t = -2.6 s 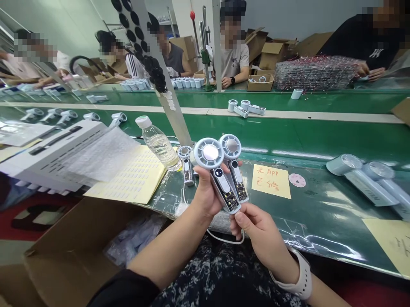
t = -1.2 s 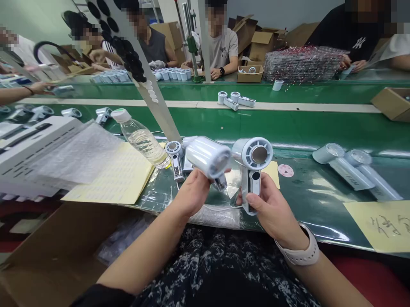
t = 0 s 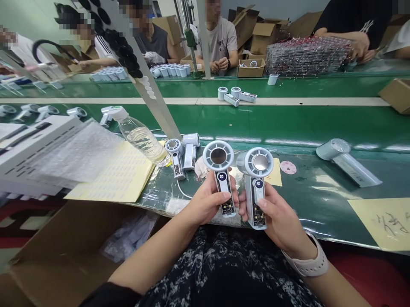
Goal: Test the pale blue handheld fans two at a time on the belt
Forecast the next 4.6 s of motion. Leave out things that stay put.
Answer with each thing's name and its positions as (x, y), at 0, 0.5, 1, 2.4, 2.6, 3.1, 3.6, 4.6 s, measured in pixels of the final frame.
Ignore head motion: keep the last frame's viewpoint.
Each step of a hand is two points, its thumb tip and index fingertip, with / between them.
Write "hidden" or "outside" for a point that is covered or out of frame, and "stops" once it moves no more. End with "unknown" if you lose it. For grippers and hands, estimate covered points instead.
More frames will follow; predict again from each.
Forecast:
pale blue handheld fan: (221, 173) (219, 177) (222, 174) (236, 184) (238, 187) (235, 185) (245, 189) (242, 189)
pale blue handheld fan: (257, 182) (258, 185) (257, 182) (272, 193) (273, 193) (272, 192) (286, 193) (269, 192)
left hand: (233, 195)/(230, 178) (231, 191)/(229, 181) (231, 187)/(229, 176) (230, 185)/(233, 179) (233, 190)/(236, 178) (234, 183)/(242, 186) (244, 200)/(242, 181) (241, 193)/(235, 189)
right hand: (255, 197)/(247, 189) (254, 196)/(247, 188) (254, 190)/(247, 184) (275, 206)/(260, 190) (279, 202)/(262, 191) (276, 185)/(266, 197) (297, 185)/(277, 181) (270, 185)/(259, 184)

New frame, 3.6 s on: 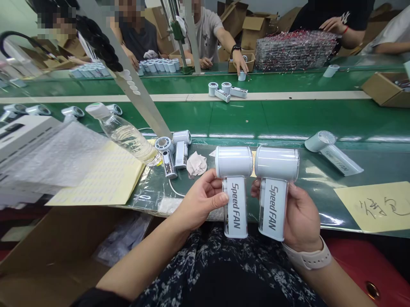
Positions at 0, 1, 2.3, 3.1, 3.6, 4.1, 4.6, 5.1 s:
pale blue handheld fan: (234, 184) (232, 185) (237, 187) (213, 200) (155, 157) (164, 192) (223, 182) (287, 149)
pale blue handheld fan: (275, 186) (259, 186) (280, 191) (269, 199) (348, 180) (345, 181) (238, 217) (304, 143)
left hand: (233, 195)/(232, 177) (231, 188)/(226, 185) (232, 208)/(231, 188) (215, 236)/(211, 212) (188, 172)/(190, 157) (192, 179)/(191, 167) (238, 213)/(225, 150) (182, 159)/(173, 152)
right hand: (285, 177)/(267, 175) (261, 179)/(250, 179) (250, 205)/(256, 178) (267, 204)/(267, 180) (286, 196)/(293, 163) (326, 187)/(310, 176) (230, 210)/(247, 160) (290, 156)/(300, 141)

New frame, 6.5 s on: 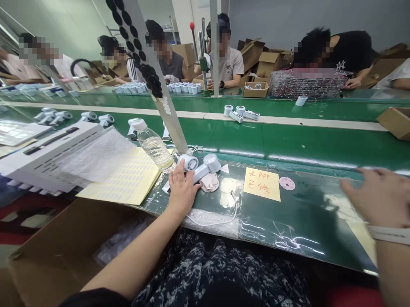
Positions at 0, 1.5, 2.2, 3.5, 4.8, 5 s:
pale blue handheld fan: (184, 165) (200, 154) (224, 181) hidden hidden hidden
pale blue handheld fan: (206, 167) (202, 158) (206, 176) (184, 159) (192, 177) (191, 179)
white charging cable: (206, 224) (213, 219) (210, 226) (215, 224) (205, 239) (205, 239)
left hand: (197, 182)/(194, 174) (204, 165)/(198, 169) (218, 180)/(219, 174) (181, 174)/(191, 163) (176, 167)/(207, 181) (173, 170)/(205, 184)
right hand: (342, 174)/(355, 171) (243, 194)/(240, 198) (238, 194)/(236, 197) (239, 191)/(235, 195) (222, 214)/(223, 228) (220, 214)/(223, 231)

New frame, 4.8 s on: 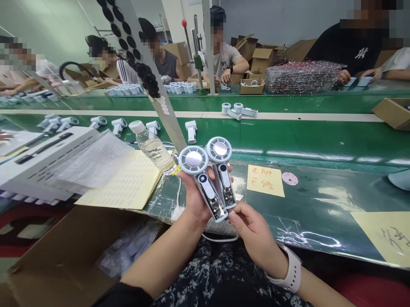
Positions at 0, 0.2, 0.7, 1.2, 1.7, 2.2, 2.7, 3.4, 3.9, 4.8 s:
pale blue handheld fan: (222, 167) (222, 169) (228, 170) (235, 169) (277, 183) (264, 191) (261, 192) (265, 197) (269, 193) (268, 199)
pale blue handheld fan: (201, 177) (200, 179) (209, 184) (215, 185) (221, 180) (234, 185) (232, 185) (231, 183) (231, 184) (239, 191)
white charging cable: (215, 240) (214, 240) (219, 245) (192, 200) stops
left hand: (180, 168)/(212, 180) (178, 171)/(211, 184) (185, 181)/(219, 189) (220, 195)/(227, 179) (235, 202)/(233, 178) (244, 211)/(241, 194) (244, 208)/(237, 190) (240, 193)/(235, 187) (239, 192)/(238, 189) (235, 191)/(236, 185)
right hand: (229, 213)/(231, 227) (228, 213)/(231, 230) (234, 209)/(235, 226) (251, 191)/(249, 176) (268, 198)/(263, 190) (259, 205)/(252, 194) (257, 207)/(251, 195) (262, 204)/(256, 204) (267, 201)/(259, 199) (276, 194)/(258, 195)

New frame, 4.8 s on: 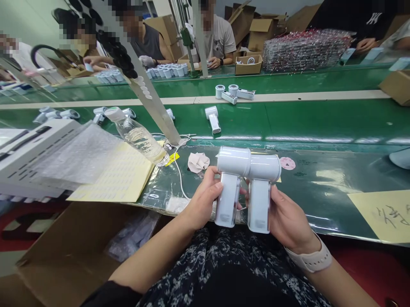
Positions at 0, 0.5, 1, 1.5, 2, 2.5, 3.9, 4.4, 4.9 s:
pale blue handheld fan: (262, 187) (268, 187) (270, 192) (272, 187) (275, 189) (272, 189) (369, 193) (383, 198) (404, 204)
pale blue handheld fan: (231, 180) (237, 180) (228, 180) (238, 181) (244, 183) (242, 185) (137, 166) (136, 159) hidden
left hand: (225, 180)/(228, 174) (233, 185)/(233, 175) (226, 180)/(235, 181) (239, 190)/(240, 177) (243, 197)/(240, 183) (242, 194)/(240, 180) (181, 176)/(173, 158) (175, 184)/(173, 164) unknown
right hand: (270, 181)/(252, 183) (275, 182)/(259, 182) (277, 182)/(262, 189) (282, 183)/(271, 175) (278, 181)/(268, 174) (275, 181)/(264, 177) (360, 191)/(358, 185) unknown

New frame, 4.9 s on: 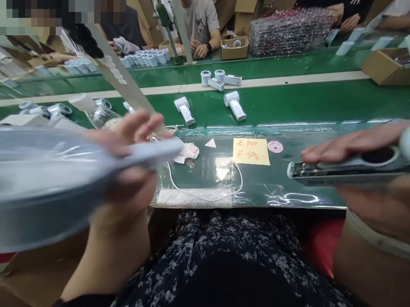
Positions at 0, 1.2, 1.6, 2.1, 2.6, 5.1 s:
pale blue handheld fan: (372, 166) (269, 164) (335, 139) (391, 134) (392, 134) hidden
pale blue handheld fan: hidden (254, 176) (312, 142) (357, 133) (357, 133) hidden
pale blue handheld fan: (234, 105) (234, 105) (234, 105) (234, 105) (234, 105) (191, 74)
pale blue handheld fan: (184, 109) (184, 109) (184, 109) (184, 109) (184, 109) (217, 115)

